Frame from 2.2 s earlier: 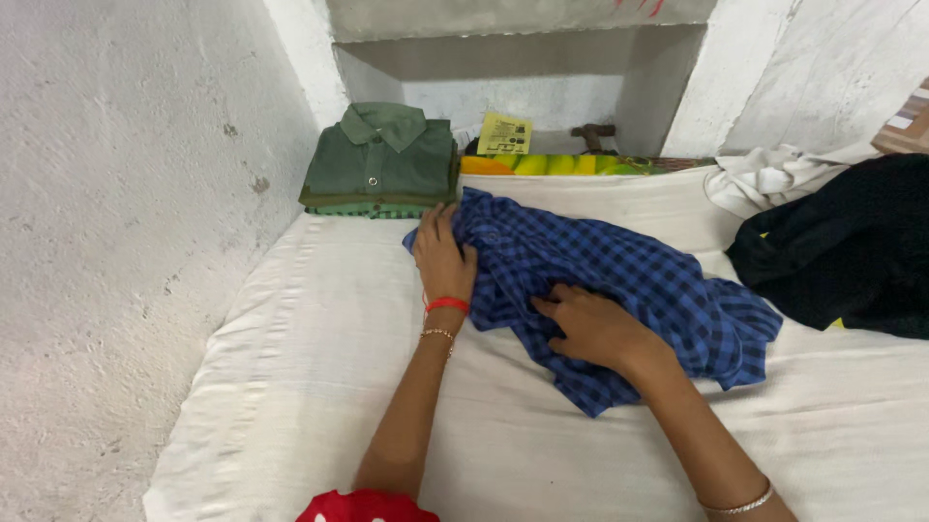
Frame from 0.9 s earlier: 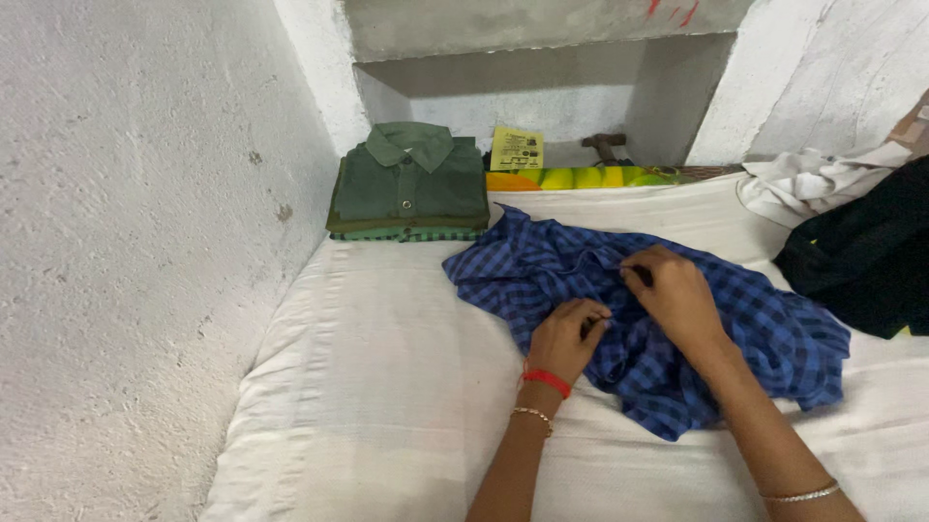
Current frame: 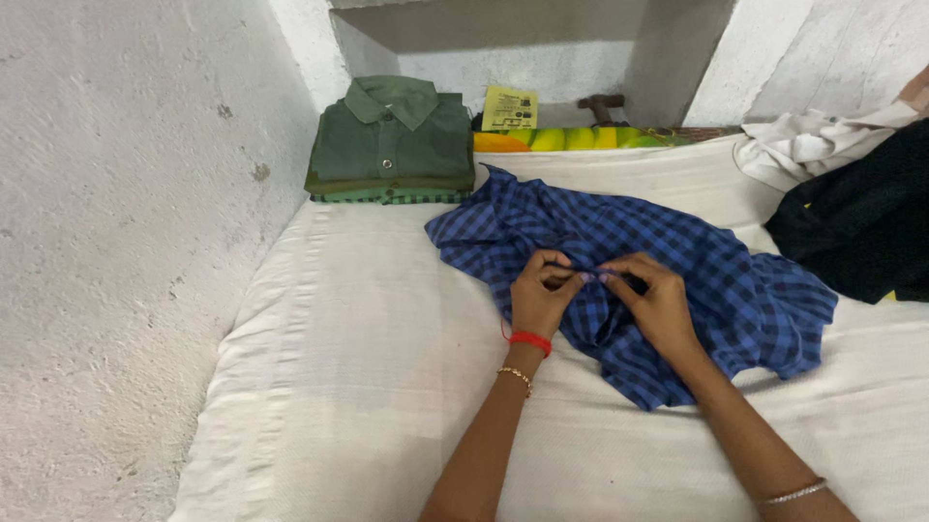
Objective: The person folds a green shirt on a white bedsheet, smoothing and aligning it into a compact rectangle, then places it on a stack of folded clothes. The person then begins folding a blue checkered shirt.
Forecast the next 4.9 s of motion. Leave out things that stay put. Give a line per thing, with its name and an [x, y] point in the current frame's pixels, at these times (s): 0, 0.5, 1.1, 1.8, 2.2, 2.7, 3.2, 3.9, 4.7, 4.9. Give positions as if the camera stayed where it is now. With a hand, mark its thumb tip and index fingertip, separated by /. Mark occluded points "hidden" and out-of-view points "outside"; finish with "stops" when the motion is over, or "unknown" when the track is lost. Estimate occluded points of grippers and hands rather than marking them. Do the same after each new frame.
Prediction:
blue checkered shirt: [617, 249] [628, 252] [629, 251] [628, 261] [617, 261] [618, 273] [647, 264] [656, 277] [630, 294] [628, 301]
left hand: [585, 279]/[568, 268] [590, 277]/[570, 266] [592, 280]/[600, 256] [560, 257]/[560, 243] [547, 255]/[544, 242] [519, 243]/[518, 230] [541, 250]/[534, 242] [544, 253]/[539, 231] [599, 296]/[597, 290] [598, 298]/[600, 287]
right hand: [605, 279]/[602, 267] [600, 291]/[604, 274] [605, 284]/[613, 275] [660, 312]/[648, 264] [691, 282]/[712, 258] [720, 329]/[720, 299] [699, 245]/[703, 227] [702, 353]/[695, 323] [619, 265]/[624, 241] [616, 277]/[621, 245]

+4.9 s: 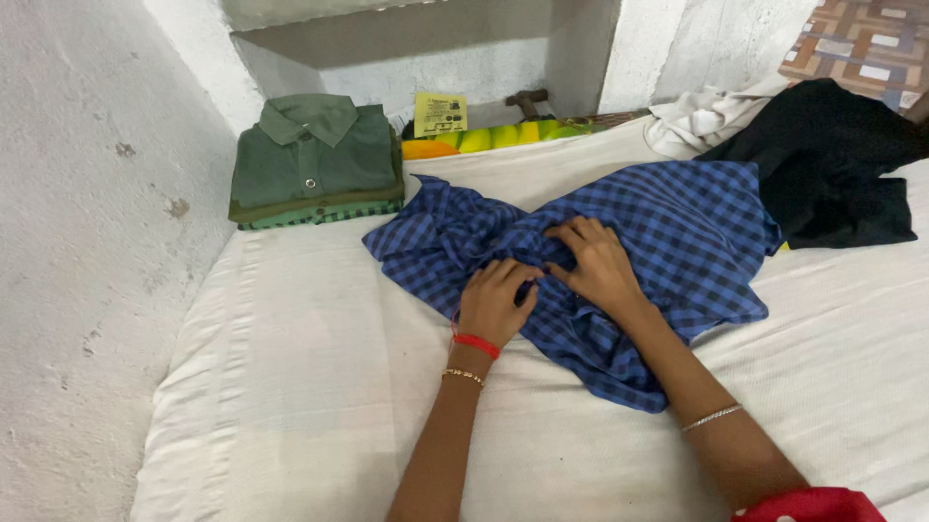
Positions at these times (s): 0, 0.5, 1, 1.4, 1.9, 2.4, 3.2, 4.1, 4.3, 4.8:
blue checkered shirt: [563, 287] [567, 284] [562, 288] [560, 279] [566, 235] [567, 239] [569, 232] [589, 264] [577, 257] [587, 254]
left hand: [535, 288]/[536, 278] [544, 274]/[547, 268] [541, 273]/[539, 260] [539, 274]/[535, 264] [537, 278]/[528, 265] [534, 269]/[523, 264] [540, 272]/[546, 248] [574, 293]/[575, 272] [558, 288]/[558, 274] [582, 295]/[579, 278]
right hand: [550, 265]/[550, 235] [564, 264]/[553, 249] [557, 264]/[557, 243] [562, 255]/[567, 248] [547, 276]/[547, 266] [545, 283]/[548, 269] [553, 272]/[559, 261] [620, 256]/[612, 235] [614, 269]/[607, 238] [604, 264]/[608, 256]

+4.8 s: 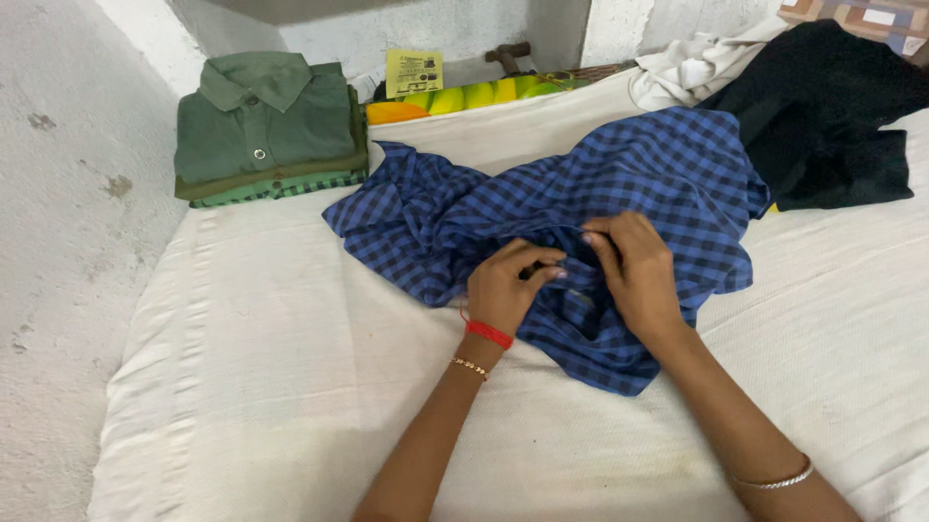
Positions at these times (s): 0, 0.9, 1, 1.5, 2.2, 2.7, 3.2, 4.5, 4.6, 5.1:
blue checkered shirt: [566, 229] [562, 225] [563, 225] [563, 224] [565, 222] [572, 218] [561, 241] [594, 229] [593, 230] [584, 234]
left hand: [562, 273]/[558, 254] [553, 267]/[539, 256] [554, 268]/[540, 258] [555, 267]/[537, 254] [560, 264]/[572, 238] [565, 262]/[565, 244] [486, 239]/[485, 229] [564, 239]/[572, 224] [581, 263]/[582, 249] [567, 245]/[565, 237]
right hand: [584, 240]/[588, 230] [573, 267]/[566, 251] [571, 267]/[565, 253] [567, 269]/[563, 253] [575, 265]/[577, 257] [573, 263]/[578, 250] [635, 230]/[634, 221] [632, 224]/[637, 218] [633, 223]/[637, 218] [616, 240]/[612, 226]

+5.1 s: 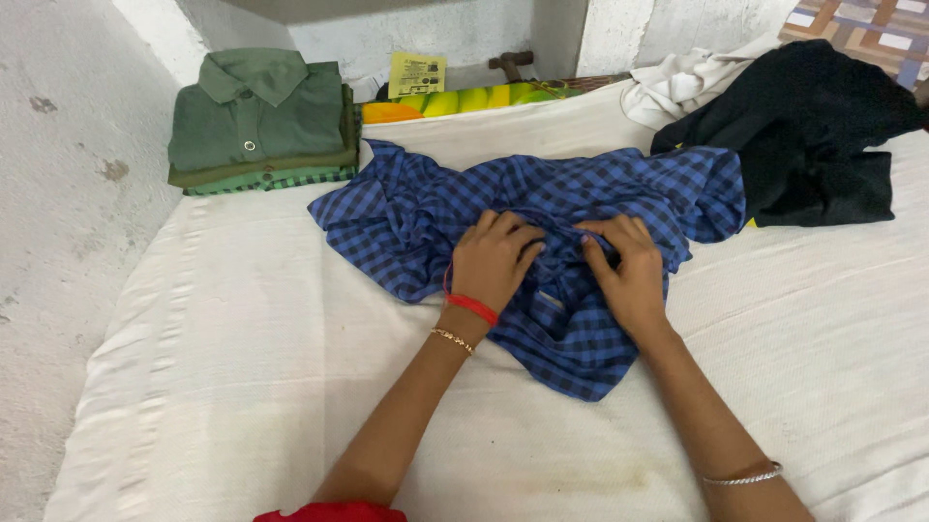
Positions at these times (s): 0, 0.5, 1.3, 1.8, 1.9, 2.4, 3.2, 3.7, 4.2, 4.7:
blue checkered shirt: [556, 236] [550, 220] [545, 210] [547, 208] [546, 208] [549, 206] [543, 223] [554, 221] [540, 235] [523, 249]
left hand: [540, 247]/[539, 239] [562, 260]/[556, 254] [566, 240]/[553, 230] [569, 242]/[540, 240] [566, 242]/[539, 238] [568, 240]/[542, 217] [559, 262]/[554, 251] [554, 256]/[558, 243] [500, 209]/[501, 203] [470, 233]/[455, 157]
right hand: [586, 243]/[582, 229] [582, 243]/[585, 229] [579, 244]/[576, 231] [586, 248]/[582, 231] [586, 250]/[580, 232] [572, 258]/[581, 236] [571, 263]/[577, 252] [581, 273]/[584, 264] [675, 227]/[653, 208] [588, 289]/[605, 218]

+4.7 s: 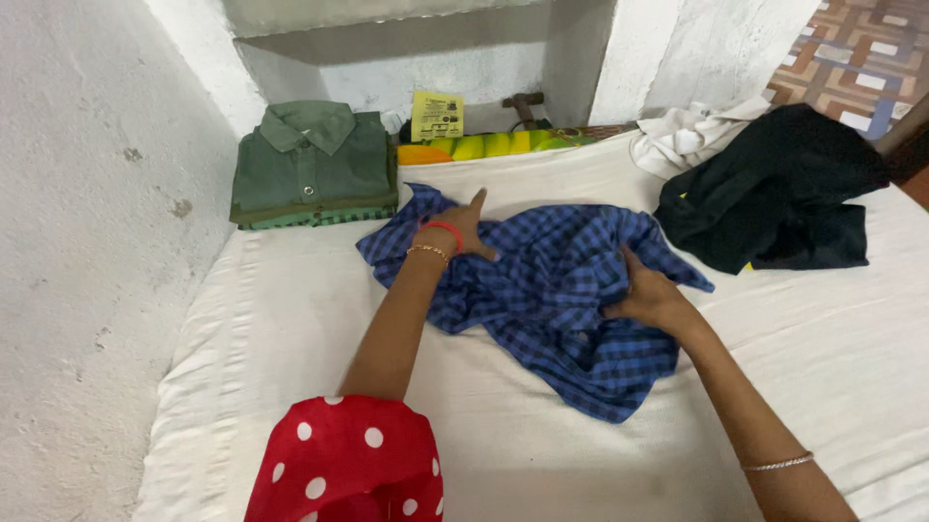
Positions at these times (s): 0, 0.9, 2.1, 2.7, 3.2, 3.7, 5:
blue checkered shirt: [544, 278] [548, 188] [522, 293] [488, 290] [492, 286] [485, 300] [464, 305]
left hand: [495, 262]/[481, 192] [458, 218]/[432, 162] [479, 299]/[477, 252] [298, 308]/[307, 286] [424, 295]/[442, 254] [310, 355]/[284, 369] [371, 244]/[380, 239]
right hand: [606, 317]/[621, 250] [641, 229]/[641, 169] [569, 325]/[586, 273] [625, 327]/[631, 294] [622, 303]/[641, 259] [724, 294]/[755, 261] [420, 203]/[433, 206]

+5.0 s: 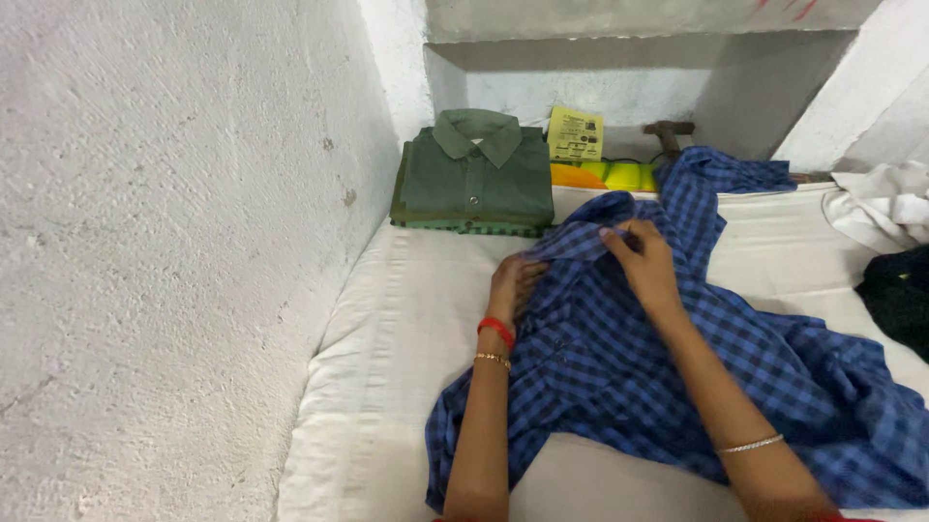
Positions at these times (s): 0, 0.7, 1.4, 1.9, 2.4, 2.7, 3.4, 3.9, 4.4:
blue checkered shirt: [624, 348] [655, 362] [654, 365] [670, 358] [677, 359] [711, 348] [683, 315] [703, 323] [660, 312]
left hand: [531, 262]/[534, 256] [563, 325]/[537, 284] [700, 303]/[678, 294] [668, 269]/[669, 268] [640, 212]/[646, 204] [613, 196]/[609, 194] [649, 201]/[629, 151] [907, 406]/[906, 382] [852, 356]/[854, 345]
right hand: [603, 234]/[612, 237] [726, 292]/[721, 279] [863, 361]/[884, 355] [922, 326]/outside [822, 415]/[824, 384] outside outside outside outside

